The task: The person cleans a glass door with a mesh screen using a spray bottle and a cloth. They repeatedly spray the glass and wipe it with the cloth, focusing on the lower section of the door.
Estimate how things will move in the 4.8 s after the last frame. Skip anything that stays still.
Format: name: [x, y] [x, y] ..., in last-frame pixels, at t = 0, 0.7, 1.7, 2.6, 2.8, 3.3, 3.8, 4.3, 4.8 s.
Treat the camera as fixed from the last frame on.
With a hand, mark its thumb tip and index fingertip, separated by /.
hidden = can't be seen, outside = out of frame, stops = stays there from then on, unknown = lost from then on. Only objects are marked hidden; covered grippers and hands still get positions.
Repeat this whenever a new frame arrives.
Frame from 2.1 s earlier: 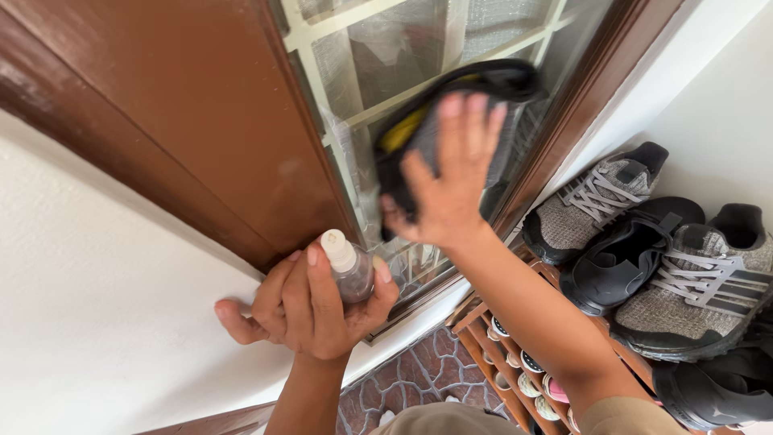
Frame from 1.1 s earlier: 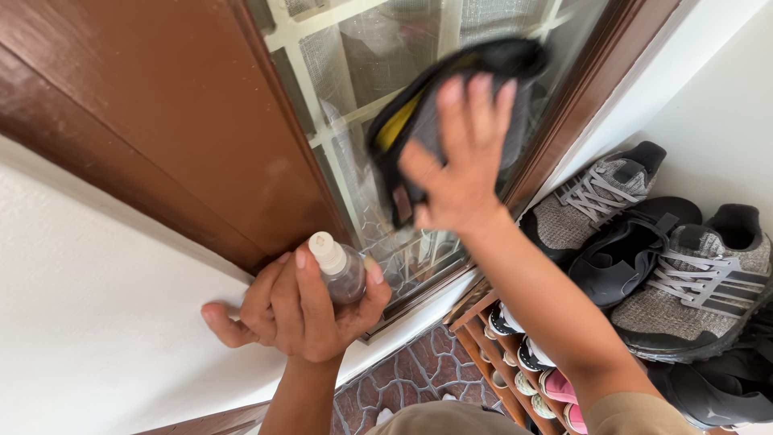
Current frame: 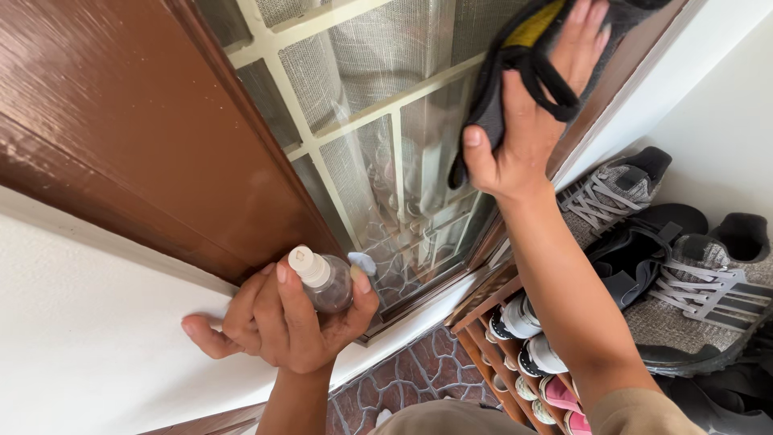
gray and yellow cleaning cloth: [543, 66] [567, 76] [543, 79] [471, 159] [498, 103] [459, 148] [437, 161] [403, 203] [406, 202]
right hand: [475, 135]/[503, 72] [499, 137]/[527, 78] [465, 141]/[507, 72] [406, 206]/[477, 129] [420, 168]/[449, 103] [404, 192]/[413, 146] [376, 209]/[394, 159] [353, 233]/[362, 206] [347, 241]/[372, 195]

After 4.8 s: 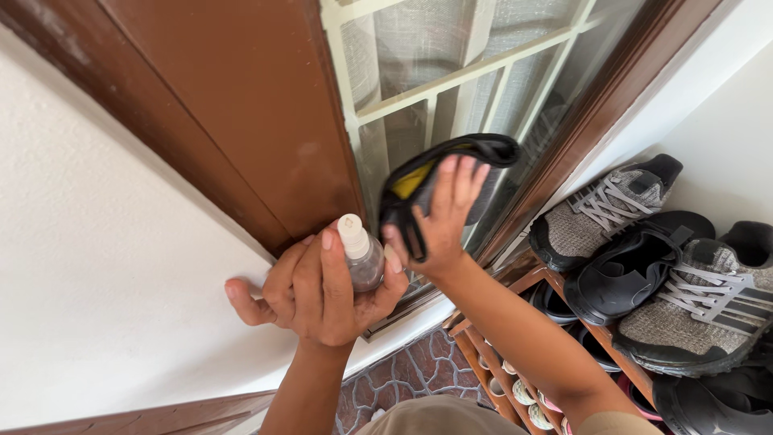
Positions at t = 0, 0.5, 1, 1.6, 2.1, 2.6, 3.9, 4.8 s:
gray and yellow cleaning cloth: [442, 185] [459, 180] [468, 167] [479, 160] [531, 128] [587, 93] [553, 120] [498, 143]
right hand: [380, 222]/[409, 177] [399, 215]/[438, 161] [409, 204]/[428, 173] [419, 196]/[431, 151] [472, 162]/[489, 119] [526, 137]/[571, 62] [501, 155]/[539, 92] [441, 190]/[472, 143]

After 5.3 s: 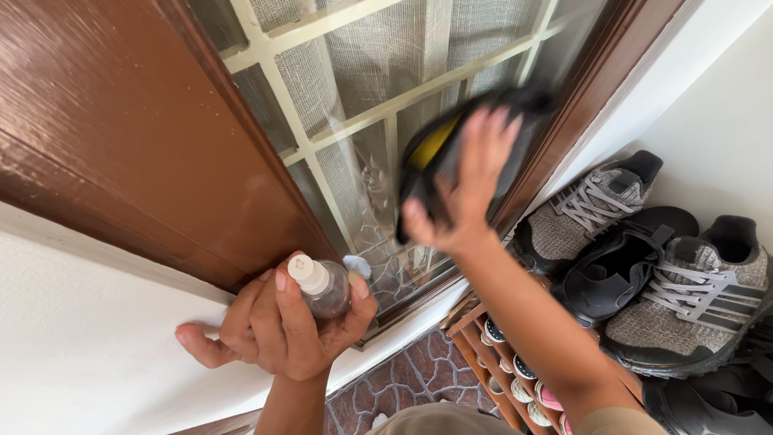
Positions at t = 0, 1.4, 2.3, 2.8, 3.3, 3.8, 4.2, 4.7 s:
gray and yellow cleaning cloth: [465, 155] [479, 154] [443, 187] [407, 199] [412, 211] [408, 212] [398, 196] [400, 188]
left hand: [353, 280]/[281, 267] [355, 289]/[284, 267] [349, 285]/[281, 266] [348, 290]/[281, 265] [346, 289]/[279, 263] [344, 293]/[277, 264] stops
right hand: [409, 202]/[458, 138] [423, 201]/[441, 157] [385, 228]/[397, 177] [346, 231]/[363, 198] [357, 238]/[368, 206] [354, 244]/[362, 211] [344, 240]/[353, 190] [341, 232]/[360, 190]

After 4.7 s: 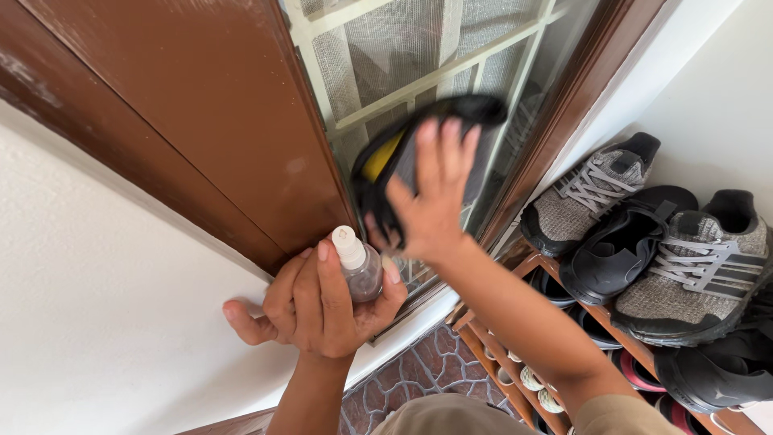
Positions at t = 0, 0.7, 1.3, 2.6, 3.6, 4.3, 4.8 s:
gray and yellow cleaning cloth: [425, 163] [466, 140] [464, 155] [423, 175] [438, 170] [467, 146] [454, 156]
right hand: [370, 209]/[387, 168] [405, 195]/[421, 145] [404, 198]/[425, 140] [367, 216]/[379, 169] [381, 216]/[391, 156] [408, 190]/[426, 142] [396, 204]/[411, 153]

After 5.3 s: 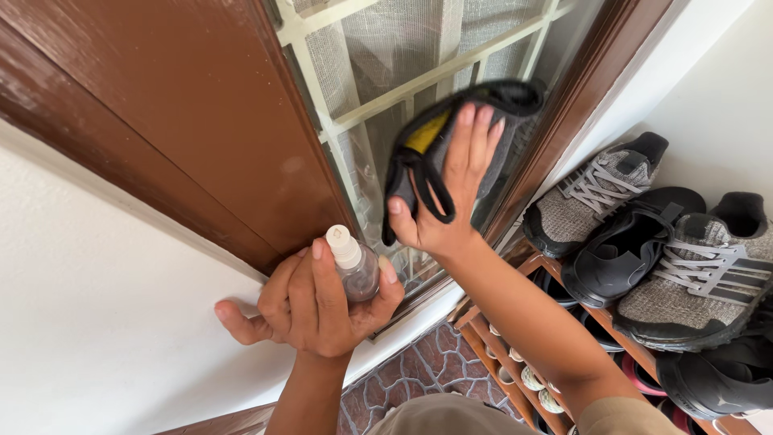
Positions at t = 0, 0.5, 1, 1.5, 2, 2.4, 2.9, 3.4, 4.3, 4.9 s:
small clear spray bottle: [354, 265] [357, 265] [356, 265] [358, 267] [354, 263] [356, 263] [354, 260] [353, 261] [375, 251] [381, 255]
gray and yellow cleaning cloth: [457, 145] [466, 144] [464, 134] [474, 132] [492, 131] [456, 124] [496, 92] [546, 64] [537, 120] [509, 129]
left hand: [382, 263]/[318, 237] [385, 263]/[321, 238] [385, 263]/[320, 237] [387, 265]/[322, 240] [385, 262]/[320, 235] [387, 263]/[320, 236] [383, 259]/[316, 233] [381, 262]/[312, 236] [402, 250]/[340, 228] [404, 256]/[353, 236]
right hand: [394, 201]/[410, 153] [405, 191]/[423, 141] [402, 188]/[418, 136] [412, 183]/[426, 134] [434, 175]/[457, 116] [396, 185]/[415, 139] [441, 152]/[487, 74] [490, 127]/[496, 76] [483, 157]/[502, 101] [455, 174]/[474, 140]

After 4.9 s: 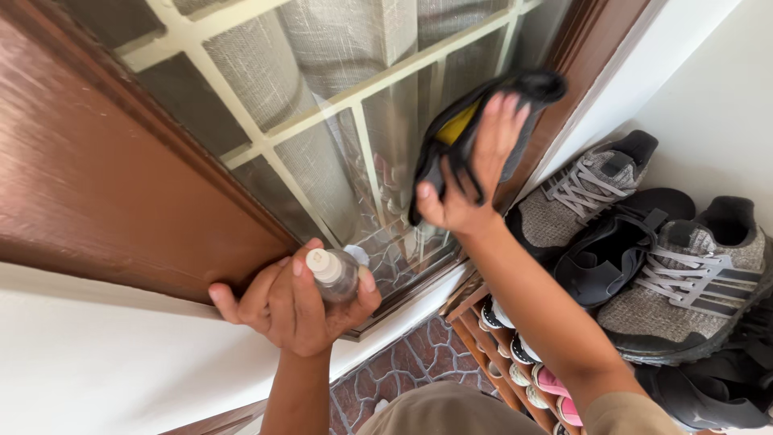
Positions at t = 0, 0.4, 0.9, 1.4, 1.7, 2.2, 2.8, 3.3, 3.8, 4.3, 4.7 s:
small clear spray bottle: [333, 273] [333, 272] [335, 270] [339, 269] [342, 269] [341, 267] [342, 266] [346, 267] [349, 268] [347, 269] [344, 273]
gray and yellow cleaning cloth: [483, 135] [471, 143] [500, 134] [493, 150] [536, 81] [545, 77] [521, 110] [508, 129] [504, 126] [496, 125] [536, 96]
right hand: [423, 182]/[447, 145] [407, 187]/[466, 114] [439, 177]/[452, 126] [428, 188]/[458, 126] [465, 140]/[489, 82] [476, 135]/[496, 72] [464, 157]/[477, 112] [449, 169]/[465, 113] [441, 171]/[472, 122] [440, 171]/[463, 138] [459, 152]/[500, 89]

